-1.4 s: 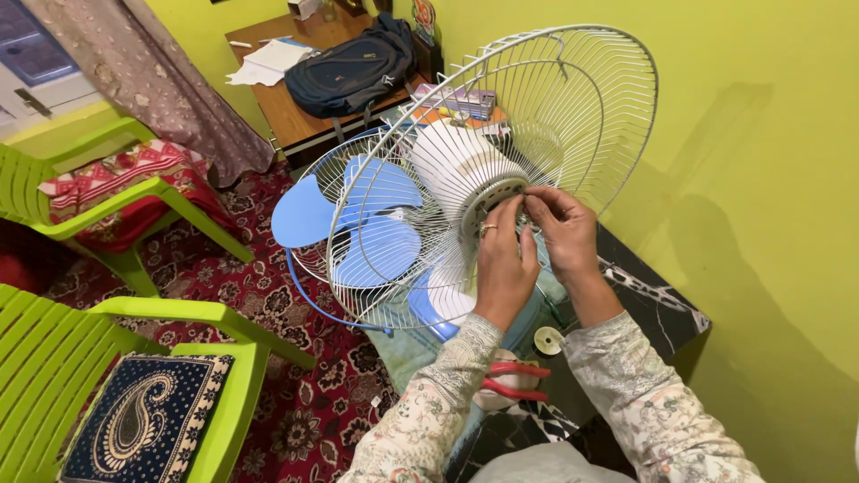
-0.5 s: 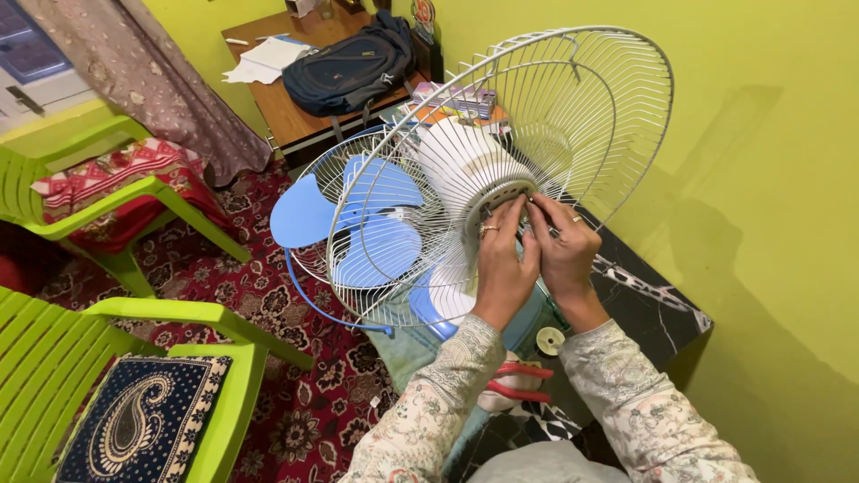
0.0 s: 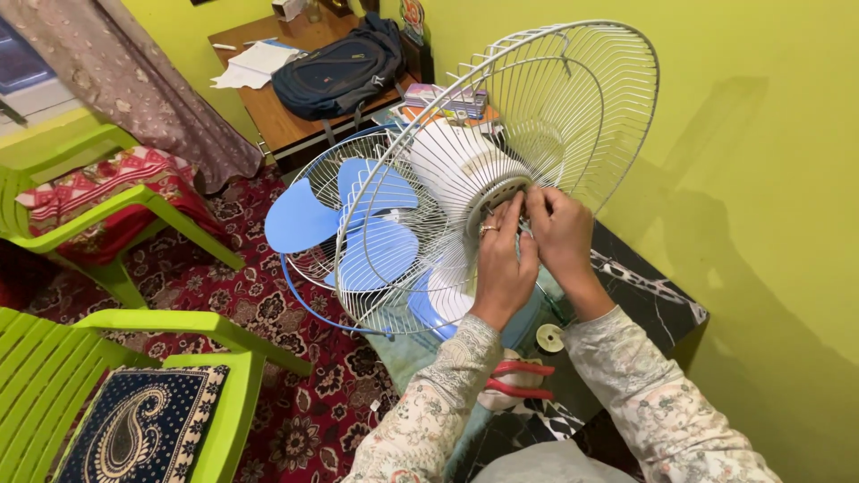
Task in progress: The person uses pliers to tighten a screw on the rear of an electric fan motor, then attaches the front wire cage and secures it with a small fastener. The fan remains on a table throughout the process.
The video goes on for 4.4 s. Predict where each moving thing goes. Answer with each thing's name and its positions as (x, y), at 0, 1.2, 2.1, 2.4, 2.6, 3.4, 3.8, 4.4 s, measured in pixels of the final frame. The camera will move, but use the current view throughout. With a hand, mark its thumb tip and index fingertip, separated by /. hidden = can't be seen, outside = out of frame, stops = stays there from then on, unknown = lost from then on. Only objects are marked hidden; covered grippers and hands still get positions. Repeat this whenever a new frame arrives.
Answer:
left hand: (525, 234)/(517, 191) (524, 235)/(516, 191) (523, 234)/(516, 190) (523, 234)/(517, 191) (521, 235)/(515, 192) (586, 300)/(593, 274) (561, 290)/(557, 280) (548, 287)/(544, 278)
right hand: (533, 189)/(533, 203) (540, 219)/(533, 192) (536, 223)/(531, 208) (536, 220)/(528, 204) (532, 215)/(531, 195) (626, 251)/(620, 241) (573, 272)/(567, 267) (552, 257)/(544, 249)

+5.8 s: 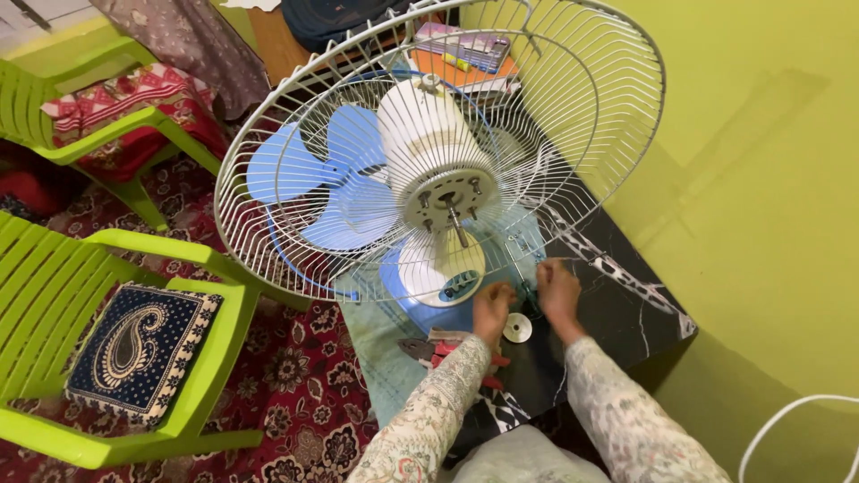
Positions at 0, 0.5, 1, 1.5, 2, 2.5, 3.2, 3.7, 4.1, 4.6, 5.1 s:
small metal washer: (541, 267) (498, 297) (464, 244) (437, 195) stops
small metal nut: hidden hidden hidden hidden hidden hidden hidden hidden hidden (547, 257) (534, 272)
left hand: (507, 283)/(510, 280) (490, 298)/(496, 299) (454, 263)/(452, 252) (431, 212)/(428, 199) (424, 213)/(422, 198) (426, 207)/(418, 212) (512, 280)/(514, 254) (536, 286)/(542, 272) (540, 268)/(542, 262) (535, 274)/(534, 268) (530, 280)/(527, 271)
right hand: (538, 263)/(539, 263) (501, 310)/(502, 298) (471, 259)/(472, 246) (440, 207)/(441, 196) (442, 203)/(443, 192) (441, 198)/(448, 190) (531, 257)/(533, 247) (561, 280)/(559, 272) (546, 254)/(546, 249) (542, 259)/(544, 255) (535, 273)/(535, 266)

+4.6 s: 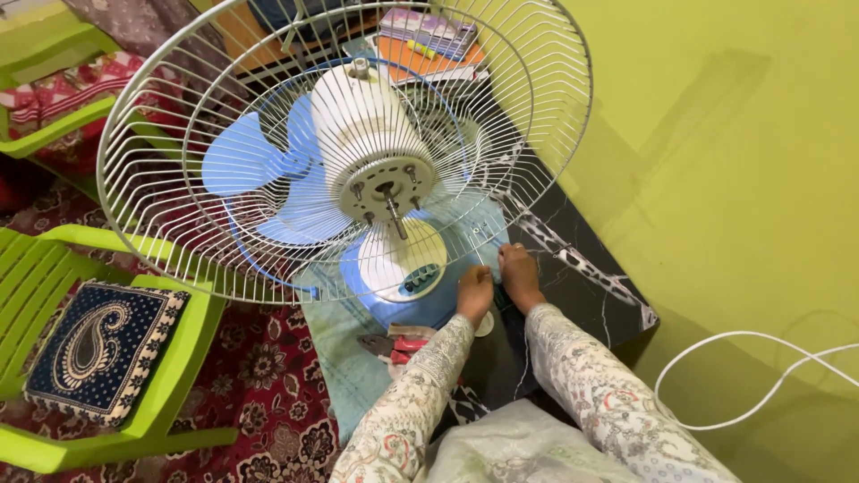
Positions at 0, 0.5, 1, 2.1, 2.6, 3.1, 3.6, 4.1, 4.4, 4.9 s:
small metal nut: (502, 251) (486, 265) (423, 271) (390, 195) (393, 187) (387, 190) (397, 176) (390, 187) (386, 188) (396, 177)
left hand: (489, 268)/(490, 262) (480, 275)/(479, 266) (406, 292)/(408, 278) (355, 216)/(378, 205) (359, 208)/(382, 197) (371, 228)/(376, 206) (372, 235)/(365, 201) stops
right hand: (497, 252)/(499, 248) (486, 267)/(486, 261) (421, 291)/(420, 277) (361, 228)/(364, 211) (366, 210)/(371, 195) (361, 204)/(373, 195) (371, 188)/(378, 202) (360, 207)/(379, 201) (360, 206)/(371, 198) (373, 190)/(386, 204)

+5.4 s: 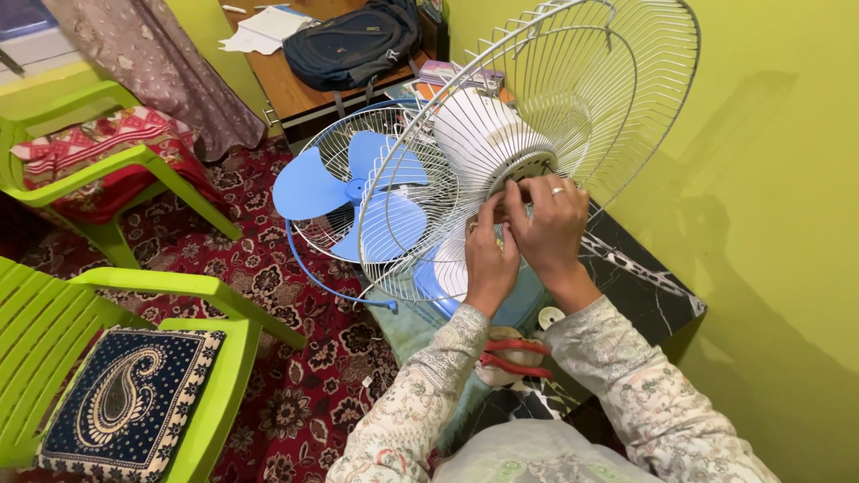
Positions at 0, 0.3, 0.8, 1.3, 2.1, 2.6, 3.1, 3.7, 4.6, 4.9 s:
small metal washer: hidden hidden hidden hidden hidden hidden hidden hidden (556, 244) (551, 261)
left hand: (506, 226)/(502, 190) (507, 227)/(500, 194) (510, 225)/(505, 192) (510, 225)/(506, 192) (512, 225)/(506, 194) (517, 238)/(514, 209) (588, 278)/(599, 259) (565, 274)/(562, 256) (548, 269)/(545, 260) (552, 268)/(548, 264)
right hand: (511, 186)/(522, 191) (522, 176)/(525, 187) (537, 209)/(524, 188) (538, 210)/(526, 185) (535, 209)/(526, 191) (545, 222)/(531, 205) (610, 257)/(604, 248) (575, 255)/(571, 249) (557, 246)/(556, 240) (554, 259)/(554, 256)

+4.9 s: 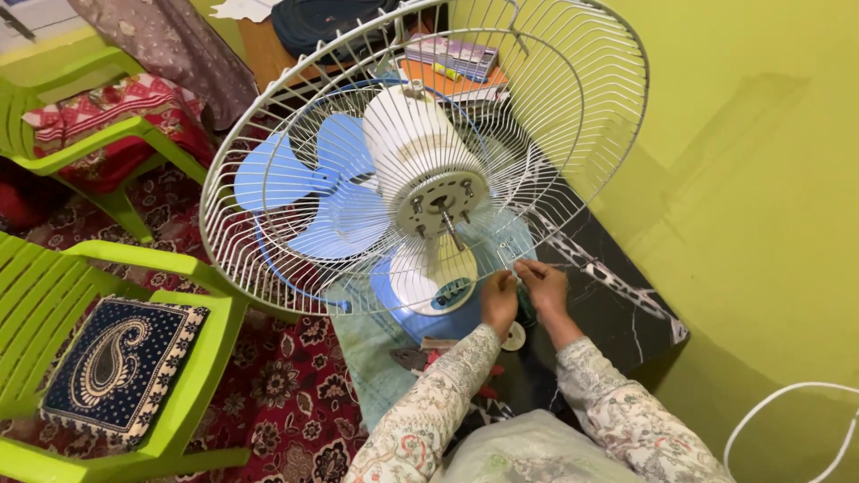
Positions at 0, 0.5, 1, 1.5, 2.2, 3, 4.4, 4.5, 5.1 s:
small metal washer: (515, 267) (484, 277) (434, 233) (429, 230) stops
small metal nut: hidden hidden hidden hidden hidden hidden (529, 273) (515, 278) (439, 278)
left hand: (512, 276)/(511, 271) (480, 285)/(480, 281) (428, 244)/(427, 235) (424, 242)/(421, 232) (419, 238)/(411, 234) (471, 271)/(469, 261) (496, 282)/(496, 277) (484, 277)/(483, 276) (437, 282)/(441, 275)
right hand: (517, 266)/(519, 262) (490, 283)/(489, 274) (446, 239)/(449, 227) (442, 235)/(441, 225) (437, 230)/(443, 224) (482, 269)/(480, 265) (527, 265)/(531, 264) (514, 278)/(517, 274) (439, 293)/(442, 279)

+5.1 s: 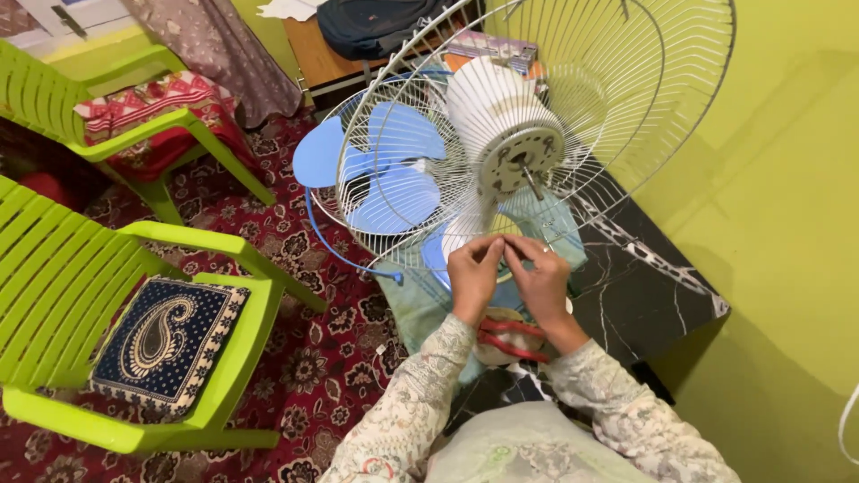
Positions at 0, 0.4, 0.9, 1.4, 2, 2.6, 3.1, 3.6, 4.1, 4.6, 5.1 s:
small metal nut: (503, 236) (502, 209) (503, 189) (495, 188) (508, 188) (509, 183) (504, 183) (508, 188) (498, 186) stops
left hand: (499, 242)/(501, 237) (492, 218)/(497, 209) (486, 211)/(489, 196) (484, 201)/(492, 189) (487, 212)/(496, 187) (480, 211)/(485, 187) (478, 216)/(483, 195) (478, 211)/(485, 194) (475, 205)/(480, 194) (476, 208)/(482, 190) (481, 213)/(487, 192)
right hand: (506, 247)/(509, 234) (504, 216)/(508, 204) (502, 196)/(509, 185) (496, 193)/(506, 188) (511, 188)/(508, 198) (502, 186)/(500, 198) (502, 185)/(501, 199) (519, 182)/(510, 202) (496, 190)/(500, 194) (492, 195)/(499, 195) (496, 197)/(500, 195)

